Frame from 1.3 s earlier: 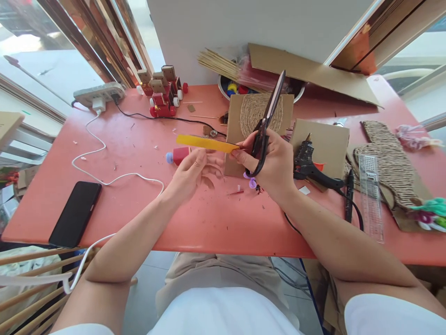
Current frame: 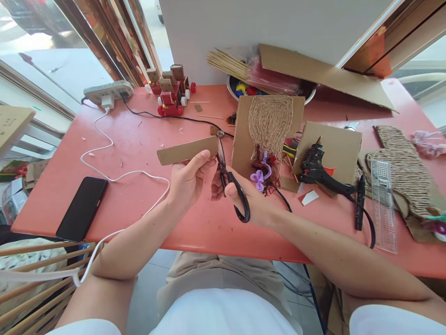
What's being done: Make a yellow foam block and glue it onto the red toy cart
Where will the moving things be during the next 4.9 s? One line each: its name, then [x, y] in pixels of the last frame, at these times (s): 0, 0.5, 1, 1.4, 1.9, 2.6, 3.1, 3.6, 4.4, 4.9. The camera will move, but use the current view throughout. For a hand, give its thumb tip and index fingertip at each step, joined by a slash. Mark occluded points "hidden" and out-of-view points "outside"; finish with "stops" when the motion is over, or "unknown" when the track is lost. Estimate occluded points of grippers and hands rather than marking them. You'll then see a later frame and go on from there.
black scissors: [227, 177] [228, 174] [232, 172] [234, 168] [237, 166] [256, 143] [250, 147] [238, 160] [236, 172] [235, 170]
cardboard strip with one yellow side: [188, 151] [192, 152] [195, 147] [198, 144] [202, 146] [212, 162] [212, 156] [205, 155] [200, 167] [199, 168]
left hand: [217, 149]/[201, 154] [220, 149]/[207, 157] [226, 149]/[212, 149] [228, 142]/[213, 144] [236, 148]/[218, 154] [231, 178]/[229, 176] [214, 138]/[212, 144] [222, 144]/[206, 154] [213, 156]/[209, 157] [214, 156]/[208, 158]
right hand: [227, 186]/[216, 188] [225, 180]/[218, 185] [218, 171]/[220, 184] [212, 168]/[220, 181] [215, 166]/[223, 180] [221, 161]/[241, 162] [218, 167]/[237, 163] [235, 168]/[231, 174] [211, 183]/[238, 180] [212, 177]/[240, 181]

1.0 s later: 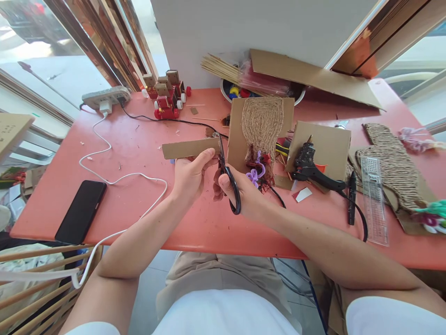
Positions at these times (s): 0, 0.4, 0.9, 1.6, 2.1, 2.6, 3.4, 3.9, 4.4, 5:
black scissors: [226, 171] [228, 167] [231, 166] [248, 143] [242, 147] [231, 160] [230, 172] [230, 170] [235, 160] [241, 151]
cardboard strip with one yellow side: [190, 148] [193, 145] [197, 147] [207, 162] [207, 157] [199, 156] [196, 168] [195, 169] [198, 169] [206, 173]
left hand: [219, 149]/[207, 150] [221, 143]/[207, 145] [229, 148]/[212, 154] [225, 177]/[224, 176] [207, 139]/[206, 145] [215, 144]/[201, 155] [208, 157]/[205, 157] [209, 157]/[203, 159] [212, 158]/[209, 159] [224, 158]/[213, 161]
right hand: [211, 170]/[216, 183] [206, 168]/[216, 181] [208, 165]/[219, 180] [215, 160]/[235, 162] [212, 166]/[232, 163] [226, 166]/[226, 173] [207, 182]/[233, 179] [208, 177]/[235, 180] [211, 163]/[233, 173] [211, 165]/[229, 164]

